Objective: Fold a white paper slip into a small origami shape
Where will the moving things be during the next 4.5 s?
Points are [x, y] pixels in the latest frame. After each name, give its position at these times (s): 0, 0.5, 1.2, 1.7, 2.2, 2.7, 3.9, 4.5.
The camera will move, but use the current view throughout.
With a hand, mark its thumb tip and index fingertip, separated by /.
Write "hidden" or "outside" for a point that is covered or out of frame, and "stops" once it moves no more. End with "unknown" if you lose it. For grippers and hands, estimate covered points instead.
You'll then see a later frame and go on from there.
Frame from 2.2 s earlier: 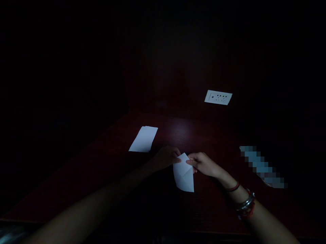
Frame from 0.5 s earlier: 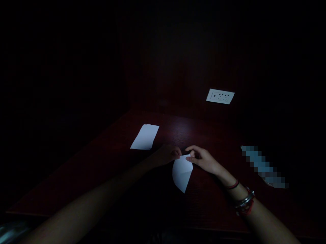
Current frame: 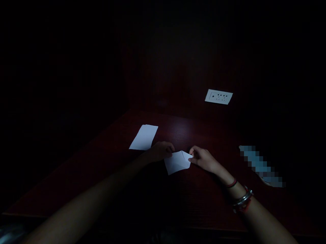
folded white paper slip: [178, 162] [178, 162] [182, 158] [182, 162] [186, 165] [187, 170] stops
left hand: [172, 155]/[175, 152] [175, 149]/[177, 141] [178, 149]/[178, 142] [179, 153]/[176, 137] [181, 164]/[181, 141] [183, 166]/[193, 150] [181, 170]/[189, 152] [180, 168]/[190, 150]
right hand: [191, 160]/[190, 156] [189, 169]/[187, 157] [187, 165]/[185, 159] [189, 158]/[185, 158] [189, 159]/[188, 163] [190, 159]/[190, 161] [193, 168]/[188, 170] [198, 168]/[193, 172]

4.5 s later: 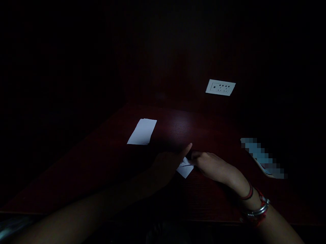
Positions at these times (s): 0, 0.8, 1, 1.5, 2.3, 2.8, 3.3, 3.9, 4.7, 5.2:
folded white paper slip: [185, 167] [184, 168] [184, 167] [186, 168] [186, 170] [187, 171] [187, 170] [188, 171] [190, 167] [181, 149]
left hand: [180, 164]/[190, 145] [180, 163]/[188, 145] [180, 163]/[188, 141] [181, 165]/[190, 141] [184, 167]/[197, 144] [183, 165]/[198, 145] [184, 167]/[199, 147] [188, 160]/[188, 141] [182, 159]/[186, 153] [181, 146]/[181, 143]
right hand: [199, 164]/[194, 168] [192, 162]/[188, 161] [187, 164]/[184, 158] [192, 164]/[188, 166] [189, 158]/[190, 164] [190, 157]/[190, 167] [194, 163]/[195, 169] [193, 165]/[194, 171] [191, 157]/[188, 157] [197, 143]/[195, 143]

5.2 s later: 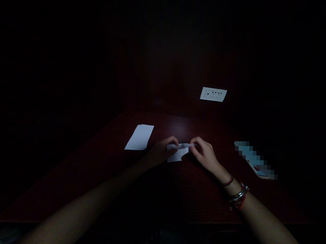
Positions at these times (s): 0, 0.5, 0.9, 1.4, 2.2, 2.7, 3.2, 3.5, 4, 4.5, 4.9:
folded white paper slip: [178, 152] [179, 149] [179, 152] [182, 152] [178, 160] [174, 166] [176, 160] [177, 157] [181, 160] [177, 148] [172, 149]
left hand: [178, 149]/[178, 147] [177, 146]/[177, 146] [178, 145]/[179, 142] [175, 141]/[176, 139] [178, 151]/[178, 141] [179, 145]/[180, 148] [171, 137]/[171, 142] [174, 142]/[175, 137] [167, 142]/[169, 144] [175, 144]/[176, 147] [172, 140]/[177, 144]
right hand: [192, 146]/[190, 146] [189, 144]/[191, 137] [187, 144]/[189, 139] [188, 145]/[184, 141] [185, 149]/[183, 150] [183, 152]/[180, 153] [184, 154]/[184, 158] [186, 153]/[183, 155] [188, 154]/[190, 157] [185, 147]/[184, 147] [187, 148]/[182, 148]

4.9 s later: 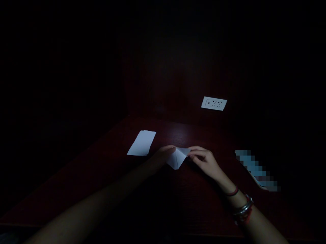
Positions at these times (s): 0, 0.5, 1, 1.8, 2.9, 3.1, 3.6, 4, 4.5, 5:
folded white paper slip: [177, 157] [180, 163] [181, 169] [182, 162] [186, 159] [187, 161] [185, 163] [184, 162] [183, 169] [183, 170]
left hand: [177, 148]/[182, 153] [180, 150]/[182, 151] [183, 158]/[185, 161] [181, 156]/[181, 153] [180, 154]/[182, 154] [182, 156]/[182, 153] [180, 156]/[181, 153] [177, 162]/[180, 159] [176, 165]/[182, 163] [181, 166]/[183, 167]
right hand: [192, 157]/[186, 157] [188, 162]/[189, 153] [188, 162]/[186, 164] [189, 159]/[187, 151] [191, 158]/[188, 156] [192, 156]/[189, 157] [189, 161]/[187, 159] [192, 155]/[190, 158] [188, 162]/[185, 163] [187, 168]/[187, 167]

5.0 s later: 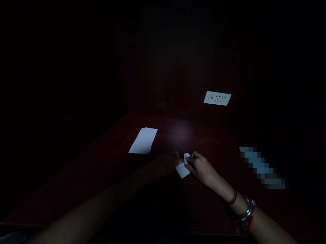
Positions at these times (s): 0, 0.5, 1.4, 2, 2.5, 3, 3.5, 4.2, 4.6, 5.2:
left hand: [180, 164]/[183, 165] [181, 166]/[181, 165] [181, 170]/[185, 155] [180, 170]/[188, 153] [181, 170]/[188, 155] [181, 170]/[188, 157] stops
right hand: [187, 165]/[187, 164] [186, 168]/[186, 166] [187, 160]/[187, 161] [191, 162]/[186, 160] [188, 160]/[187, 161] [191, 160]/[190, 163] [189, 160]/[189, 157] [192, 161]/[189, 155] [191, 160]/[189, 152] [191, 159]/[189, 157]

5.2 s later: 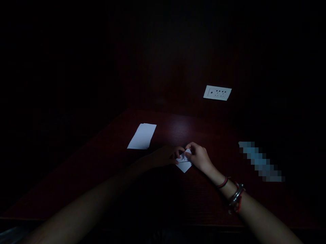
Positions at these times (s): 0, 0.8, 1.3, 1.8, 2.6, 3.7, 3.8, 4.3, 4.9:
folded white paper slip: [184, 162] [184, 163] [184, 163] [184, 161] [180, 166] [183, 159] [183, 158] [182, 155] [181, 153]
left hand: [178, 163]/[185, 151] [180, 165]/[185, 152] [180, 164]/[185, 152] [178, 164]/[185, 150] [174, 167]/[180, 158] [181, 155]/[180, 152] [180, 152]/[181, 150] [179, 149]/[183, 147] [180, 149]/[184, 147]
right hand: [188, 152]/[186, 150] [187, 154]/[186, 146] [188, 155]/[184, 144] [189, 155]/[185, 151] [184, 161]/[182, 160] [186, 151]/[186, 151] [187, 150]/[186, 151] [187, 148]/[186, 148] [188, 147]/[186, 149]

